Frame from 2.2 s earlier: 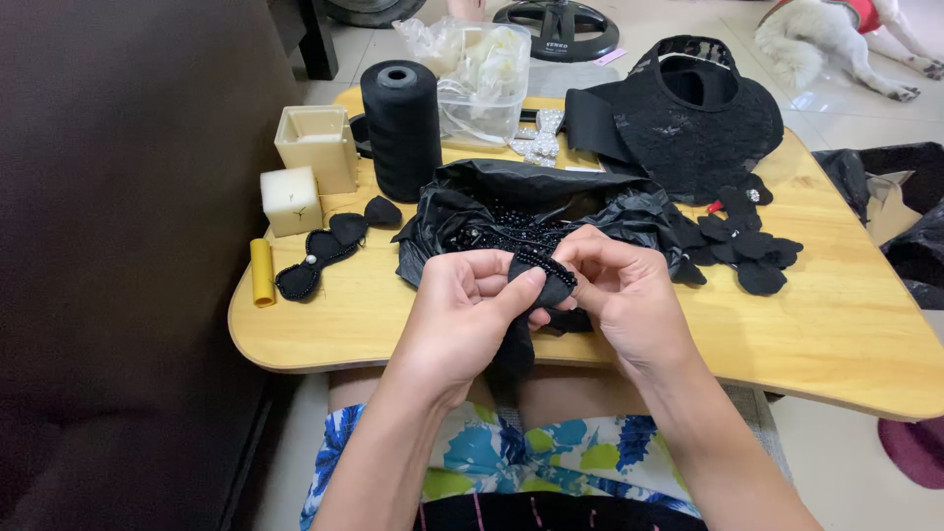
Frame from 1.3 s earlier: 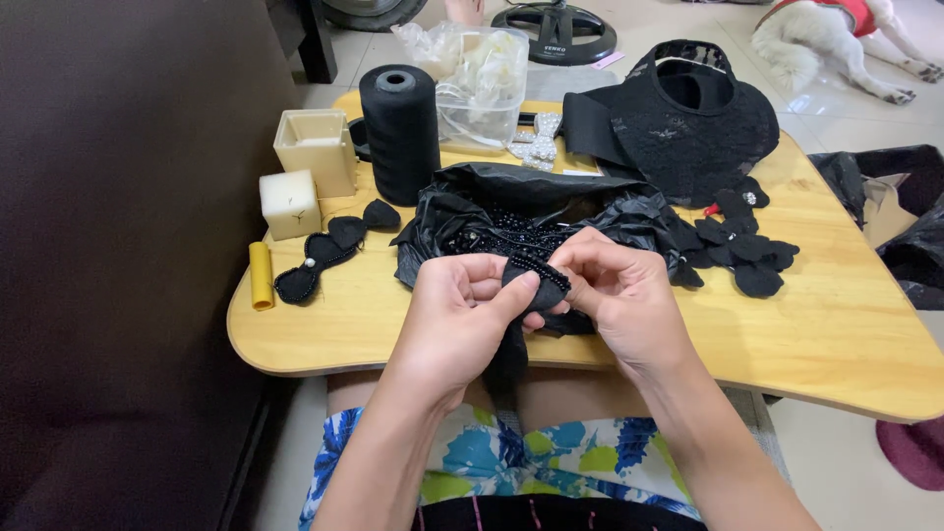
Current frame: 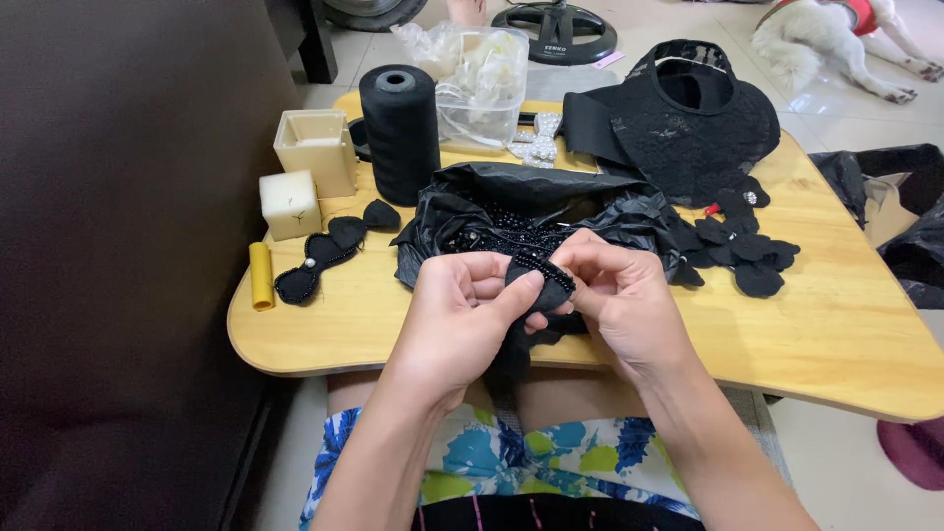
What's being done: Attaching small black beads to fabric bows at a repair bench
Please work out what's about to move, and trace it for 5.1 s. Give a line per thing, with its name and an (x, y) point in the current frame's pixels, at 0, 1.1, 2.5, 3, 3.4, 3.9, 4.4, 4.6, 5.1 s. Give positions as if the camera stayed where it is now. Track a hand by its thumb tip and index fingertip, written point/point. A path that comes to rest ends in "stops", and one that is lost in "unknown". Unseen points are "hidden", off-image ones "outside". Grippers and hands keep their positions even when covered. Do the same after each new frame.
sewing needle with thread: hidden hidden (544, 231) (563, 232) (556, 262) (545, 283) (546, 291) stops
left hand: (544, 274)/(547, 279) (532, 271)/(538, 276) (525, 297)/(524, 310) (540, 305)/(540, 310) (533, 301)/(534, 302) (536, 299)/(534, 303) (532, 305)/(532, 303) (530, 304)/(531, 301) (530, 304)/(532, 295)
right hand: (545, 272)/(545, 269) (541, 270)/(549, 235) (567, 224)/(547, 225) (577, 205)/(562, 227) (568, 240)/(560, 248) (550, 261)/(551, 275) (554, 262)/(556, 284) (556, 262)/(555, 284) (577, 248)/(552, 284)

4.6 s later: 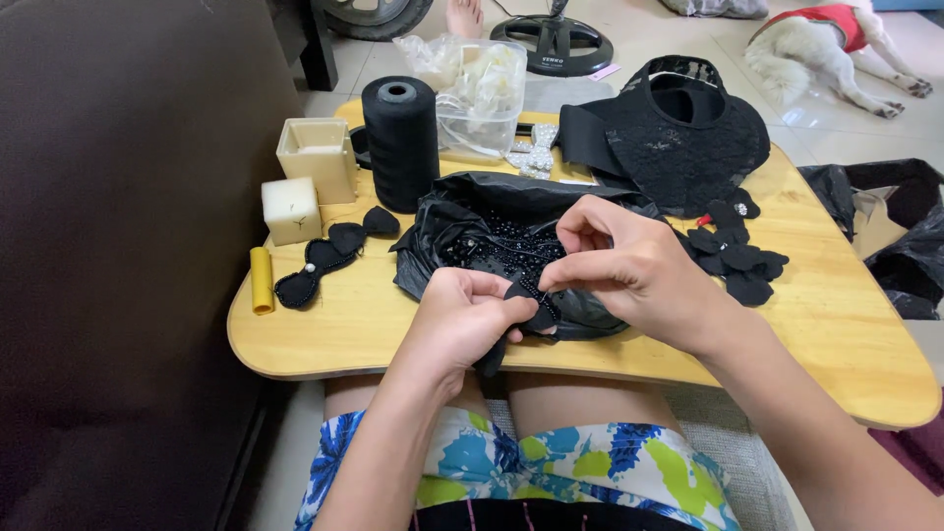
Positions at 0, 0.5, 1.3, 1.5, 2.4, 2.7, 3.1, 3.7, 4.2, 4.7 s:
sewing needle with thread: (543, 295) (539, 293) (542, 280) (542, 280) (535, 273) hidden hidden hidden hidden hidden
left hand: (530, 309)/(530, 306) (529, 308)/(531, 300) (526, 306)/(534, 297) (526, 307)/(534, 297) (527, 280)/(532, 293) (534, 292)/(536, 284) (524, 293)/(531, 285) (508, 270)/(513, 265) (511, 270)/(519, 262) (491, 263)/(493, 257)
right hand: (555, 267)/(554, 288) (576, 254)/(552, 289) (550, 258)/(549, 273) (550, 258)/(549, 273) (551, 276)/(540, 269) (545, 285)/(532, 274) (538, 295)/(528, 307) (563, 250)/(561, 246) (658, 224)/(654, 226) (652, 235)/(636, 246)

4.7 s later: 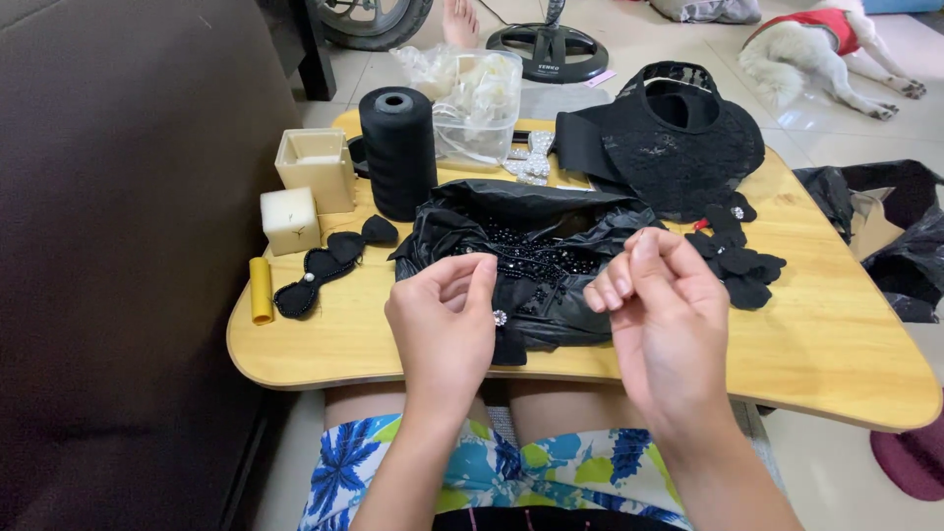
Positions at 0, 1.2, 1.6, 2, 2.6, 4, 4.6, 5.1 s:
black beaded fabric bow with rhinestone: (504, 319) (540, 321) (532, 325) (532, 331) (547, 304) (545, 319) (541, 315) (528, 316)
left hand: (489, 268)/(490, 262) (520, 260)/(533, 261) (509, 259)/(523, 256) (507, 265)/(510, 259) (540, 294)/(548, 275) (533, 292)/(549, 273) (532, 289)/(543, 269) (520, 282)/(533, 266)
right hand: (647, 239)/(632, 250) (568, 256)/(559, 244) (559, 275)/(562, 255) (534, 297)/(528, 287) (560, 275)/(545, 272) (558, 285)/(540, 290) (560, 288)/(557, 278) (564, 284)/(566, 272)

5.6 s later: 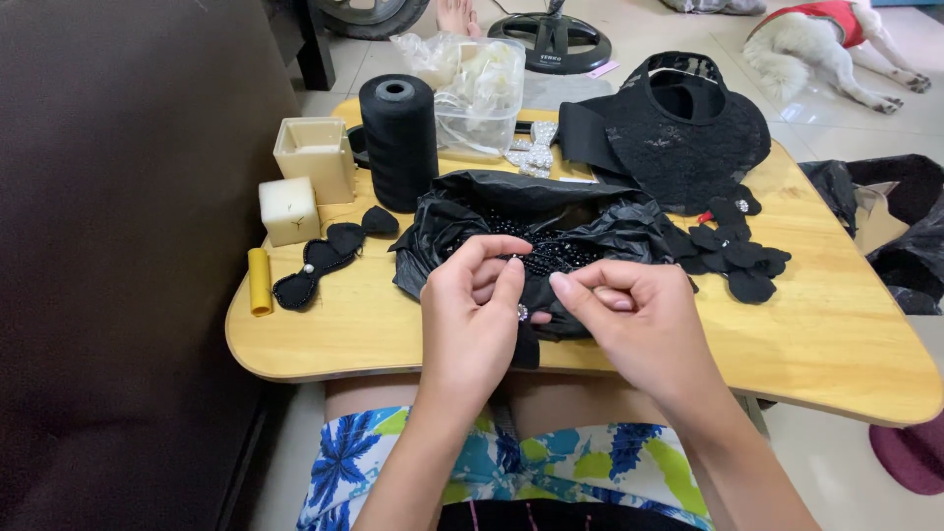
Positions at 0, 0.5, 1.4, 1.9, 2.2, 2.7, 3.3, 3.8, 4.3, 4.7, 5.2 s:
black beaded fabric bow with rhinestone: (524, 316) (537, 327) (538, 304) (533, 320) (561, 328) (576, 318) (561, 325) (561, 318) (541, 306) stops
sewing needle with thread: (537, 273) hidden hidden hidden hidden hidden hidden hidden hidden (546, 252) (539, 279)
left hand: (509, 265)/(531, 252) (552, 294)/(547, 282) (541, 311)/(542, 307) (533, 311)/(531, 308) (535, 297)/(537, 294) (556, 309)/(546, 283) (545, 301)/(541, 284) (533, 296)/(534, 283) (512, 284)/(511, 274) stops
right hand: (563, 291)/(553, 299) (569, 290)/(566, 308) (558, 290)/(589, 332) (555, 299)/(588, 333) (568, 279)/(586, 315) (576, 270)/(594, 308) (579, 267)/(599, 309) (643, 234)/(617, 228) (606, 241)/(580, 246) (556, 278)/(551, 274) (549, 301)/(548, 297)

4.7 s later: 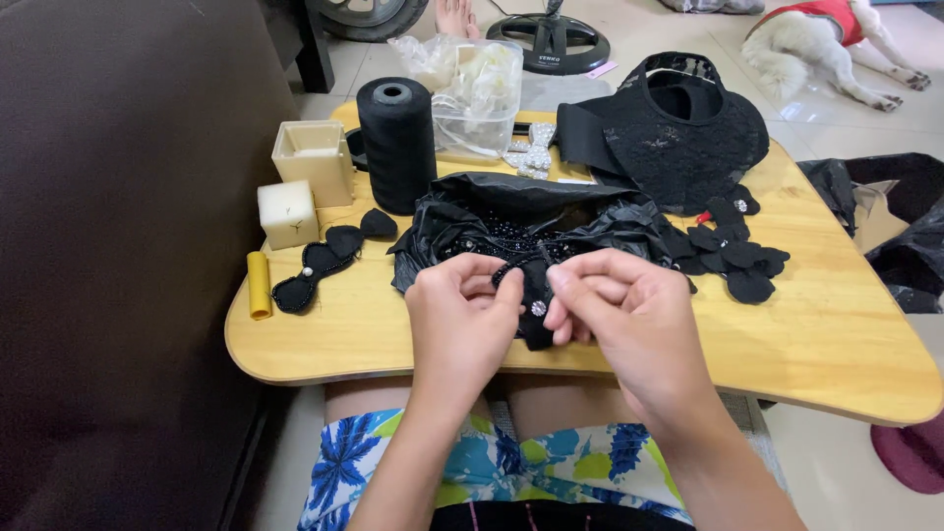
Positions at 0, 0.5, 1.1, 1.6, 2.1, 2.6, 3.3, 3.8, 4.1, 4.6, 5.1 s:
black beaded fabric bow with rhinestone: (534, 305) (538, 306) (541, 304) (546, 300) (541, 294) (554, 277) (574, 325) (595, 301) (588, 300) (595, 311) (593, 325)
sewing needle with thread: (544, 252) (538, 279) (538, 278) (544, 278) (553, 263) (563, 244) hidden hidden hidden hidden (674, 196)
left hand: (508, 279)/(504, 271) (513, 279)/(512, 272) (518, 279)/(519, 271) (530, 279)/(531, 268) (537, 271)/(539, 263) (550, 277)/(551, 251) (563, 289)/(564, 280) (574, 281)/(570, 256) (572, 275)/(567, 255) (577, 278)/(572, 272) (572, 292)/(572, 283)
right hand: (555, 279)/(550, 274) (548, 301)/(546, 297) (547, 299)/(545, 297) (558, 300)/(554, 295) (549, 282)/(551, 263) (624, 230)/(602, 232) (699, 187)/(676, 200) (671, 197)/(638, 218) (609, 224)/(594, 254) (606, 243)/(598, 243) (680, 216)/(663, 216)

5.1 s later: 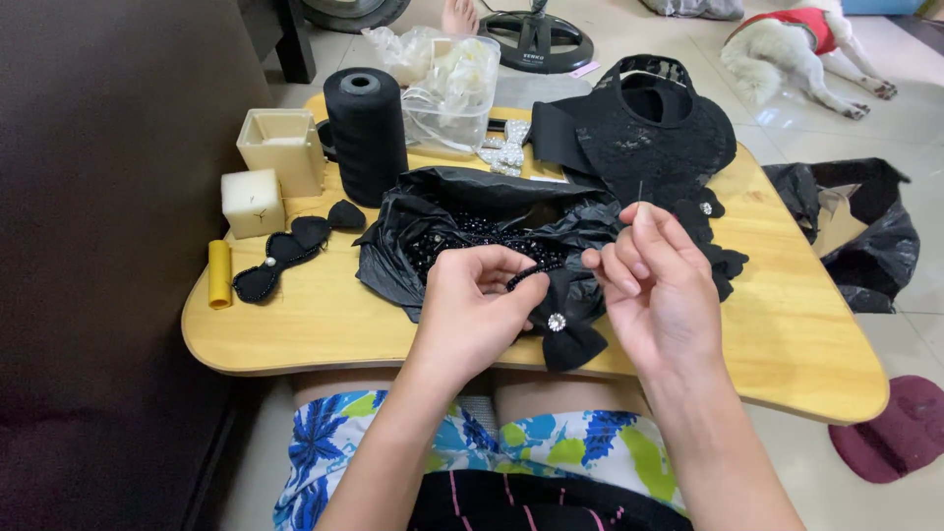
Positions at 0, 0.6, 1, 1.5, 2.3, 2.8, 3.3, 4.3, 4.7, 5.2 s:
black beaded fabric bow with rhinestone: (559, 319) (567, 301) (561, 304) (535, 301) (489, 218) (477, 215) (474, 212) (477, 216) (507, 228) (517, 233)
sewing needle with thread: (640, 193) (668, 194) (628, 213) (575, 238) (557, 237) (545, 236) (539, 239) (545, 243) (548, 223) hidden
left hand: (539, 285)/(541, 277) (553, 268)/(551, 259) (545, 273)/(548, 265) (536, 259)/(524, 251) (518, 236)/(502, 245) (508, 227)/(502, 245) (507, 225)/(504, 240) (506, 228)/(506, 249) (539, 250)/(527, 261) (538, 264)/(528, 271)
right hand: (645, 213)/(630, 213) (671, 209)/(661, 208) (650, 221)/(642, 217) (544, 248)/(542, 259) (608, 220)/(590, 219) (561, 250)/(547, 250) (562, 255)/(546, 261) (562, 256)/(545, 258) (556, 244)/(567, 234) (622, 200)/(617, 201)

